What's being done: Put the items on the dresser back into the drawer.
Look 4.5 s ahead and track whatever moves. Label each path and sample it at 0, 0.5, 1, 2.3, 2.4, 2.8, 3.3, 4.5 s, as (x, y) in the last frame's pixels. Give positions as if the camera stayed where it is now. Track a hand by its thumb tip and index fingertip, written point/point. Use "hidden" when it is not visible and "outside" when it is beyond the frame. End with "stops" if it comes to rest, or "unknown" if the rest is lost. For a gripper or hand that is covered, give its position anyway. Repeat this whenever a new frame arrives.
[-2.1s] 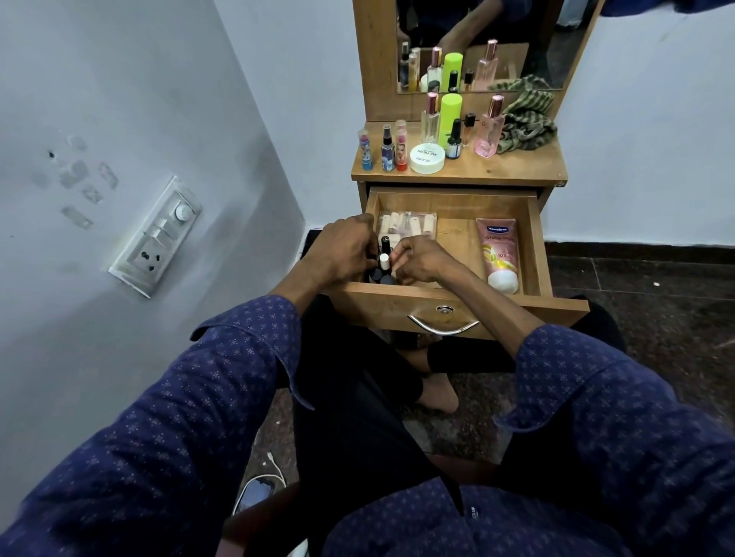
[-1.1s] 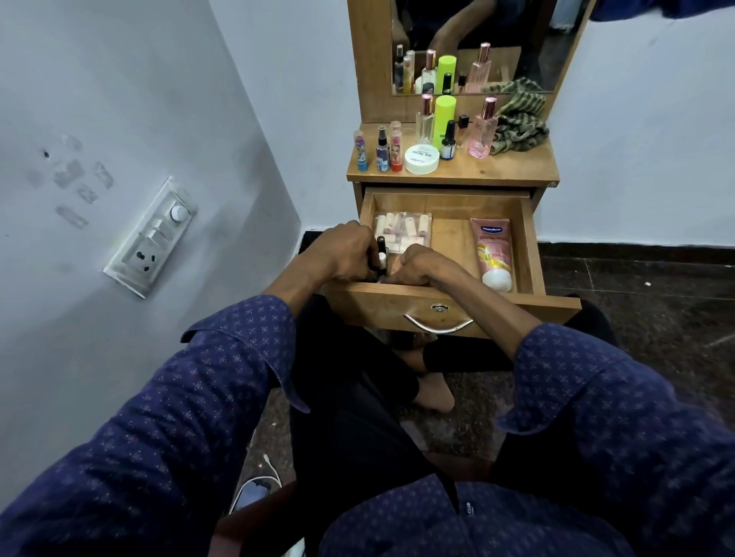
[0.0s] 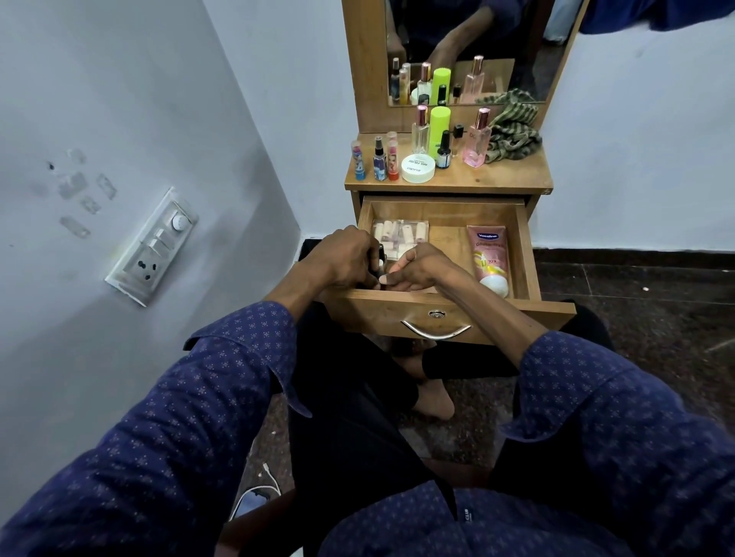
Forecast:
blue nail polish with black cap: (379, 161) (379, 161) (379, 161) (410, 260) (409, 256) (409, 258) (410, 261) (425, 262)
black nail polish with pale label: (443, 150) (443, 150) (443, 150) (426, 268) (415, 274) (404, 275) (391, 276) (391, 276)
left hand: (377, 288)/(371, 271) (398, 217)/(388, 215) (381, 150)/(373, 126) (412, 244)/(413, 241) (410, 243)/(412, 241) (402, 240)/(407, 240) (410, 250)/(410, 244) (401, 151)/(381, 136)
right hand: (380, 283)/(393, 276) (428, 198)/(427, 196) (447, 144)/(451, 119) (424, 256)/(434, 257) (414, 265)/(426, 264) (397, 272)/(402, 272) (424, 271)/(427, 265) (478, 136)/(498, 118)

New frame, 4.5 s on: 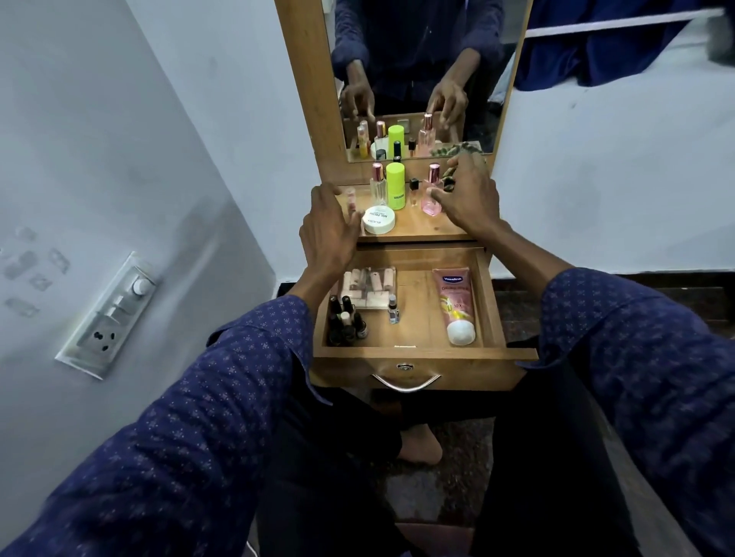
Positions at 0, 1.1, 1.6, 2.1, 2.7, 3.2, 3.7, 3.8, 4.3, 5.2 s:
blue lip balm tube: (318, 220) (318, 220) (318, 220) (318, 220) (318, 220) (318, 220) (320, 213) (321, 219) (360, 321) (343, 341)
red lip balm tube: (351, 206) (355, 322) (336, 332) (332, 336) (328, 340) stops
yellow lip balm tube: (345, 208) (345, 208) (345, 208) (345, 208) (345, 208) (345, 208) (340, 223) (342, 230) (368, 321) (353, 341)
pink perfume bottle: (432, 193) (407, 314) (421, 321) stops
left hand: (358, 208)/(338, 195) (348, 306)/(341, 297) (334, 333)/(335, 322) (314, 337)/(329, 340) (330, 298)/(325, 302) (320, 203)/(302, 187) (325, 210)/(321, 206) (328, 216)/(324, 212) (357, 311)/(355, 305) (332, 340)/(347, 337)
right hand: (431, 190)/(448, 172) (405, 303)/(416, 299) (421, 315)/(431, 301) (412, 319)/(432, 300) (385, 267)/(403, 269) (354, 202)/(356, 181) (348, 212)/(352, 206) (352, 217)/(355, 211) (372, 305)/(381, 303) (356, 338)/(357, 341)

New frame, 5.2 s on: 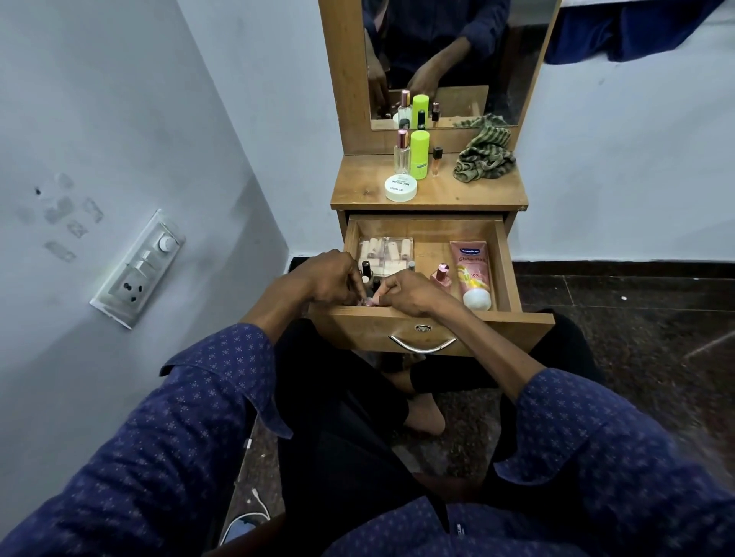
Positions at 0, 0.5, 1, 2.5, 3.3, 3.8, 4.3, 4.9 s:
beige concealer tube with black cap: hidden hidden hidden (422, 135) (427, 132) (419, 208) (390, 260) (378, 262)
small glass bottle with dark cap: hidden hidden hidden (404, 143) (404, 187) (404, 220) (384, 275) (376, 290)
left hand: (352, 301)/(367, 299) (370, 277)/(370, 271) (397, 162)/(388, 158) (406, 132)/(388, 114) (409, 124)/(411, 127) (403, 214)/(396, 208) (380, 272)/(381, 260) (378, 298)/(380, 287)
right hand: (376, 300)/(376, 303) (396, 267)/(395, 269) (433, 159)/(435, 158) (426, 126)/(440, 114) (435, 115)/(428, 107) (426, 187)/(423, 182) (397, 250)/(391, 242) (389, 263)/(377, 257)

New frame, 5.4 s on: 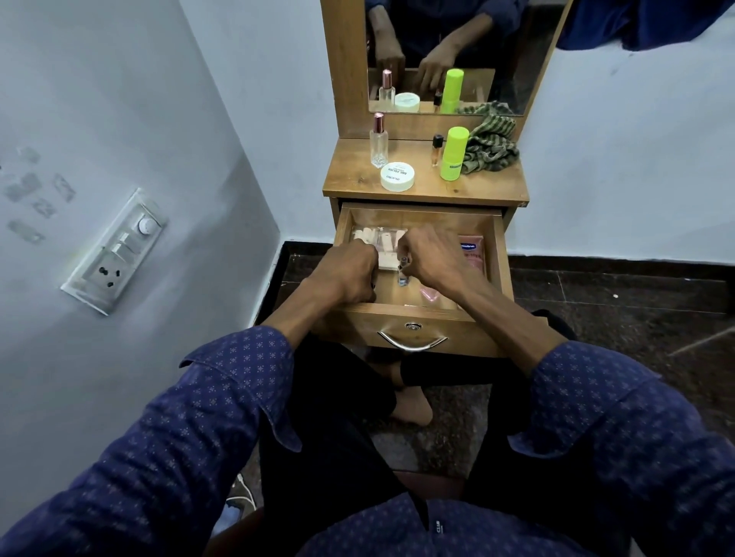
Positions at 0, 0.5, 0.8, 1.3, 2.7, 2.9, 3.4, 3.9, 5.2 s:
blue nail polish with black cap: (403, 274) (380, 296) (377, 293) (370, 295) stops
round white cream jar: (397, 176) (397, 176) (397, 176) (397, 176) (397, 176) (397, 176) (407, 176) (425, 226) (428, 240)
left hand: (370, 295)/(369, 281) (376, 287)/(367, 273) (373, 285)/(370, 273) (360, 276)/(371, 280) (384, 231)/(383, 225) (390, 201)/(381, 182) (421, 181)/(392, 164) (428, 245)/(427, 213) (413, 254)/(412, 246)
right hand: (412, 268)/(409, 259) (391, 298)/(387, 294) (396, 296)/(384, 303) (387, 301)/(377, 296) (413, 236)/(403, 235) (425, 200)/(421, 197) (441, 197)/(434, 199) (438, 207)/(434, 217) (442, 253)/(444, 260)

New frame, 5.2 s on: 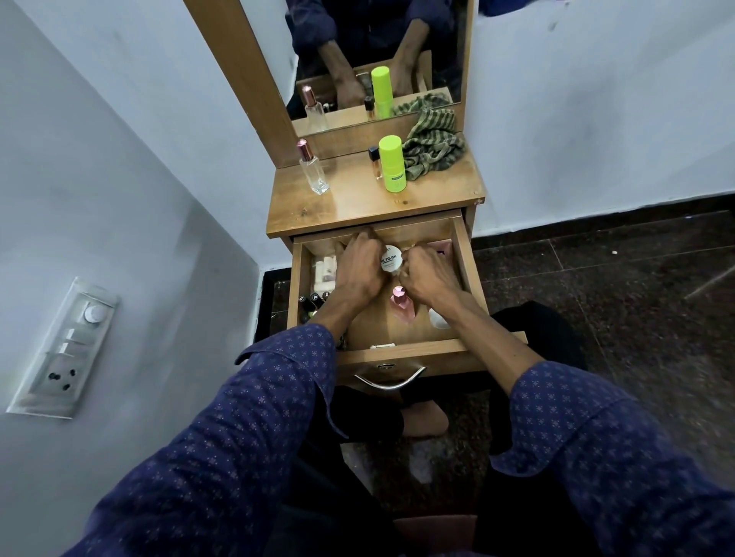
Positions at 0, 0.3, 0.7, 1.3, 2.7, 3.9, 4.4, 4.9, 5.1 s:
clear perfume bottle with pink cap: (312, 168) (312, 168) (312, 168) (311, 167) (377, 279) (369, 287) stops
neon green bottle: (393, 163) (393, 163) (393, 163) (390, 165) (404, 278) stops
small peach vial with black cap: (376, 163) (376, 163) (376, 163) (376, 163) (376, 163) (334, 266) (334, 302) stops
left hand: (379, 275)/(376, 268) (388, 268)/(377, 254) (330, 184)/(323, 195) (318, 165)/(302, 162) (366, 280)/(368, 264) (316, 283)/(316, 277) (317, 285)/(314, 278) (323, 287)/(320, 284) (323, 285)/(321, 284)
right hand: (406, 270)/(410, 279) (402, 264)/(406, 268) (386, 172)/(397, 159) (383, 157)/(395, 140) (398, 228)/(402, 226) (332, 263)/(333, 253) (348, 296)/(343, 292) (352, 272)/(346, 266) (368, 262)/(370, 247)

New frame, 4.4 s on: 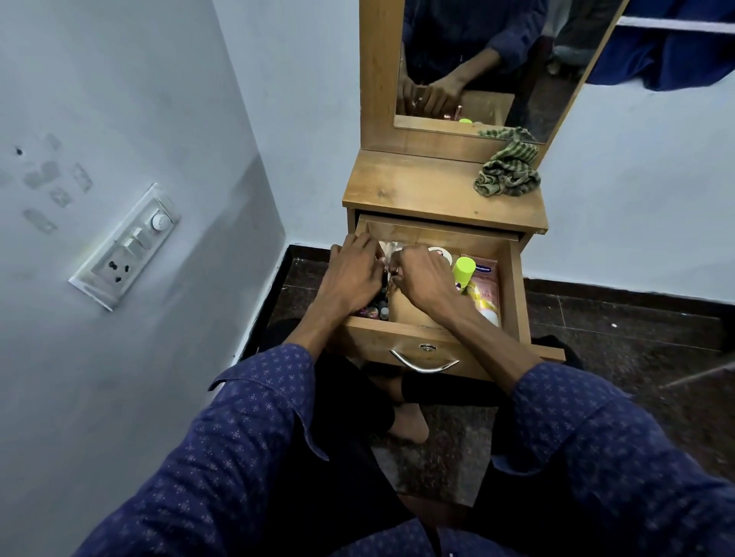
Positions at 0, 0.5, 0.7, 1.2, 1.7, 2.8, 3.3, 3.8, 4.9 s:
pink perfume bottle: (446, 303) (446, 303) (446, 303) (446, 303) (446, 303) (430, 303) (405, 303) (398, 302) (395, 303)
right hand: (403, 278)/(399, 273) (415, 258)/(411, 250) (434, 252)/(439, 240) (427, 268)/(432, 259) (433, 268)/(442, 248) (441, 299)/(431, 292) (420, 327)/(413, 290) (401, 320)/(398, 295) (436, 280)/(447, 251)

